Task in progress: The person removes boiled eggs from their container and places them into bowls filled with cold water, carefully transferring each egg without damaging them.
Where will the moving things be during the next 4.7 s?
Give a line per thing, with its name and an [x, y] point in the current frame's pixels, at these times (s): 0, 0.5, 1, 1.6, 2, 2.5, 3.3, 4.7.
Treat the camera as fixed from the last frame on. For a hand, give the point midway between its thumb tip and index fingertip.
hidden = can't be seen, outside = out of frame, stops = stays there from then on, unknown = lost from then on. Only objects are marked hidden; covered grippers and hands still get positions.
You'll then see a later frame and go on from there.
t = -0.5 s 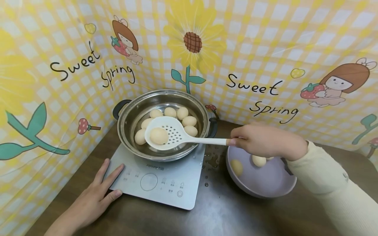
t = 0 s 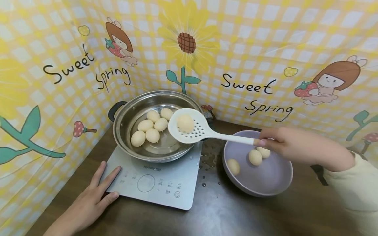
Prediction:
white slotted spoon: [213, 134] [252, 144] [266, 165] [264, 176] [263, 178] [266, 161] [210, 124] [194, 139]
boiled egg: [185, 123] [233, 128] [248, 145] [250, 157] [252, 158] [248, 164] stops
boiled egg: [184, 134] [184, 134] [184, 134] [184, 134] [184, 134] [184, 134] [184, 134] [155, 151]
right hand: [250, 145] [296, 159] [307, 188] [308, 198] [309, 202] [305, 188] [243, 146] [225, 149]

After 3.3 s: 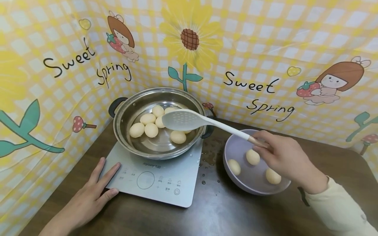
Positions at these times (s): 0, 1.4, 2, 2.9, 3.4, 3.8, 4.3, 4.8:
white slotted spoon: [211, 122] [195, 137] [190, 138] [196, 139] [212, 140] [228, 143] [243, 148] [260, 158]
boiled egg: [178, 137] [161, 147] [155, 145] [176, 123] [194, 126] [210, 126] [228, 130] [247, 138]
right hand: [245, 144] [226, 148] [224, 147] [231, 149] [250, 153] [268, 155] [284, 163] [300, 177]

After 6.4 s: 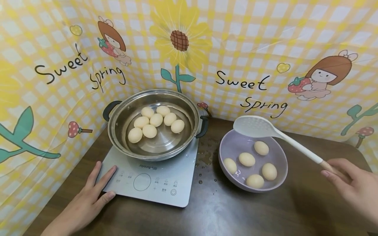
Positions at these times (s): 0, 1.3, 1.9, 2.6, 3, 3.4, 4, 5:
white slotted spoon: [279, 134] [205, 116] [200, 122] [192, 132] [187, 137] [183, 139] [182, 137] [197, 138]
boiled egg: [178, 126] [178, 126] [178, 132] [169, 148] [149, 147] [160, 144] [168, 132] [182, 133]
right hand: [314, 165] [246, 138] [232, 133] [226, 142] [220, 144] [216, 146] [216, 146] [235, 149]

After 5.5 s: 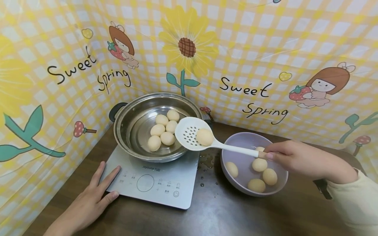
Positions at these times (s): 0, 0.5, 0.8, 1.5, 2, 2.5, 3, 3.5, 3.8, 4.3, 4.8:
white slotted spoon: [218, 144] [230, 147] [239, 152] [271, 170] [273, 170] [279, 148] [282, 142] [274, 142] [260, 136] [212, 118] [205, 120]
boiled egg: [204, 137] [218, 140] [228, 144] [263, 161] [263, 162] [248, 171] stops
right hand: [256, 157] [271, 162] [282, 169] [314, 195] [313, 197] [314, 182] [317, 178] [306, 175] [290, 170] [250, 147] [238, 138]

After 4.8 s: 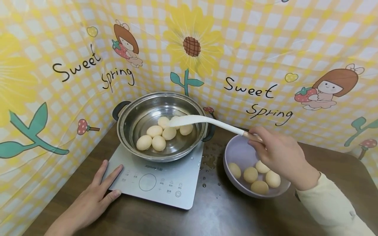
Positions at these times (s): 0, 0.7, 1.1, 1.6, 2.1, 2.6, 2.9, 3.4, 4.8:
white slotted spoon: [209, 120] [204, 137] [200, 139] [197, 140] [195, 140] [195, 141] [196, 139] [205, 140] [242, 149]
boiled egg: [186, 129] [180, 142] [177, 150] [168, 149] [167, 148] [166, 145] [165, 142] [176, 142] [215, 146]
right hand: [242, 139] [238, 148] [234, 149] [230, 148] [226, 147] [227, 147] [229, 146] [240, 150] [282, 162]

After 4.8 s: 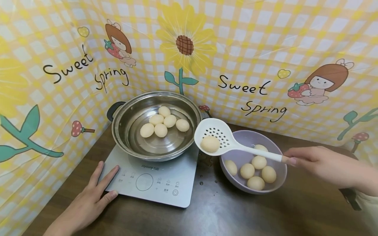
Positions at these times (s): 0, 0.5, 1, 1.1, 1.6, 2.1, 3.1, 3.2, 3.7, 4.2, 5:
white slotted spoon: [237, 146] [252, 155] [253, 164] [253, 164] [258, 166] [264, 167] [277, 148] [281, 141] [282, 136] [237, 114] [202, 124]
boiled egg: [210, 144] [224, 151] [226, 160] [227, 159] [233, 161] [238, 162] [255, 160] stops
right hand: [276, 158] [292, 172] [291, 182] [291, 182] [297, 185] [301, 189] [312, 181] [313, 178] [312, 171] [270, 147] [234, 138]

